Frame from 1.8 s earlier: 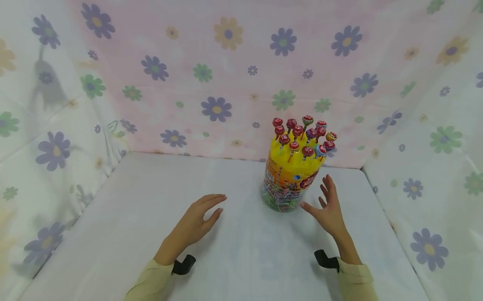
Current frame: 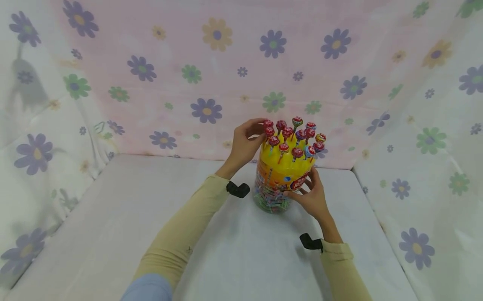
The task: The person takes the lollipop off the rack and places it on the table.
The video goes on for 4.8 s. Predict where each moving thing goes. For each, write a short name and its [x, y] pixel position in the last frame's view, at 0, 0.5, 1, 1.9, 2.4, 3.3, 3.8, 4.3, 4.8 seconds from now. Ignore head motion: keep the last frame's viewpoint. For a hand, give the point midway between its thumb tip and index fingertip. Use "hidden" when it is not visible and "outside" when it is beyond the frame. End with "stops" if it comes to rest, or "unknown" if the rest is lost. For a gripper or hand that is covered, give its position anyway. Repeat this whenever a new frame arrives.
red lollipop with yellow stick: [268, 125] [257, 120] [239, 145] [235, 176] stops
left hand: [262, 127] [253, 122] [235, 147] [231, 178] [231, 178] [232, 180] [227, 182] [237, 169] [249, 146]

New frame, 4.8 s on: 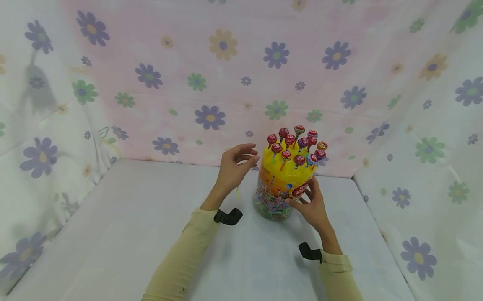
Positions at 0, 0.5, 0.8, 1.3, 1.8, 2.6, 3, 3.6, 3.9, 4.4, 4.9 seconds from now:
red lollipop with yellow stick: [272, 140] [272, 140] [271, 140] [271, 140] [270, 140] [256, 147] [245, 158] [230, 172] [224, 176] [223, 183] [225, 182]
left hand: [252, 152] [263, 143] [263, 142] [265, 142] [266, 140] [252, 148] [243, 160] [228, 173] [222, 176] [219, 184] [222, 183]

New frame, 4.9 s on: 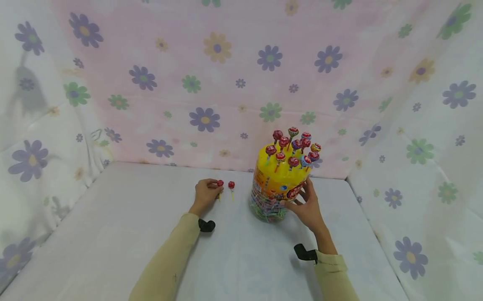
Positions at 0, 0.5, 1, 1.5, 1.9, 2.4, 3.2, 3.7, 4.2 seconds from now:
left hand: [217, 185] [217, 185] [217, 185] [214, 184] [224, 177] [246, 164] [263, 155] stops

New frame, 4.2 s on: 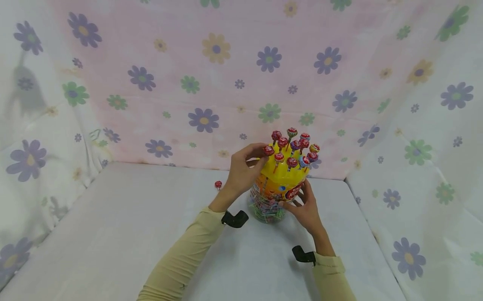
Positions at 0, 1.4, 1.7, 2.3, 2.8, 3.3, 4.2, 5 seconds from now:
dark red lollipop with green stick: [269, 151] [246, 170] [233, 177] [217, 182] [211, 185] [208, 183] [209, 184] hidden
left hand: [264, 152] [242, 171] [230, 178] [213, 183] [206, 187] [203, 184] [203, 185] [214, 180]

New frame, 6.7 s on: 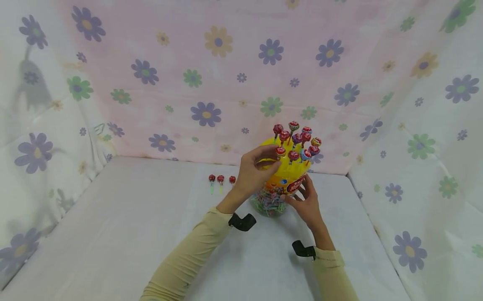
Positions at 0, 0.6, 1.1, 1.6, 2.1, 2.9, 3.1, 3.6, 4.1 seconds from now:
orange-red lollipop with orange stick: [281, 152] [280, 152] [274, 144] [259, 152] [237, 163] [210, 180] [206, 184] [203, 181] [203, 178]
left hand: [275, 156] [275, 153] [270, 145] [255, 153] [235, 165] [206, 181] [202, 185] [199, 182] [199, 179]

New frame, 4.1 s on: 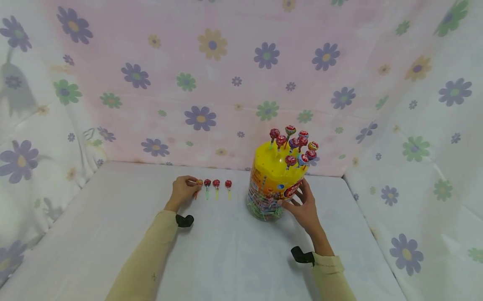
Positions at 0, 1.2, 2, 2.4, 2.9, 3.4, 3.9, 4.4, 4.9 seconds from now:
dark red lollipop with pale green stick: [275, 134] [275, 134] [275, 134] [275, 134] [275, 134] [275, 134] [275, 134] [271, 129] [264, 140]
left hand: [194, 183] [190, 183] [215, 169] [241, 161] [263, 139] [269, 136] [270, 134] [267, 131] [259, 142]

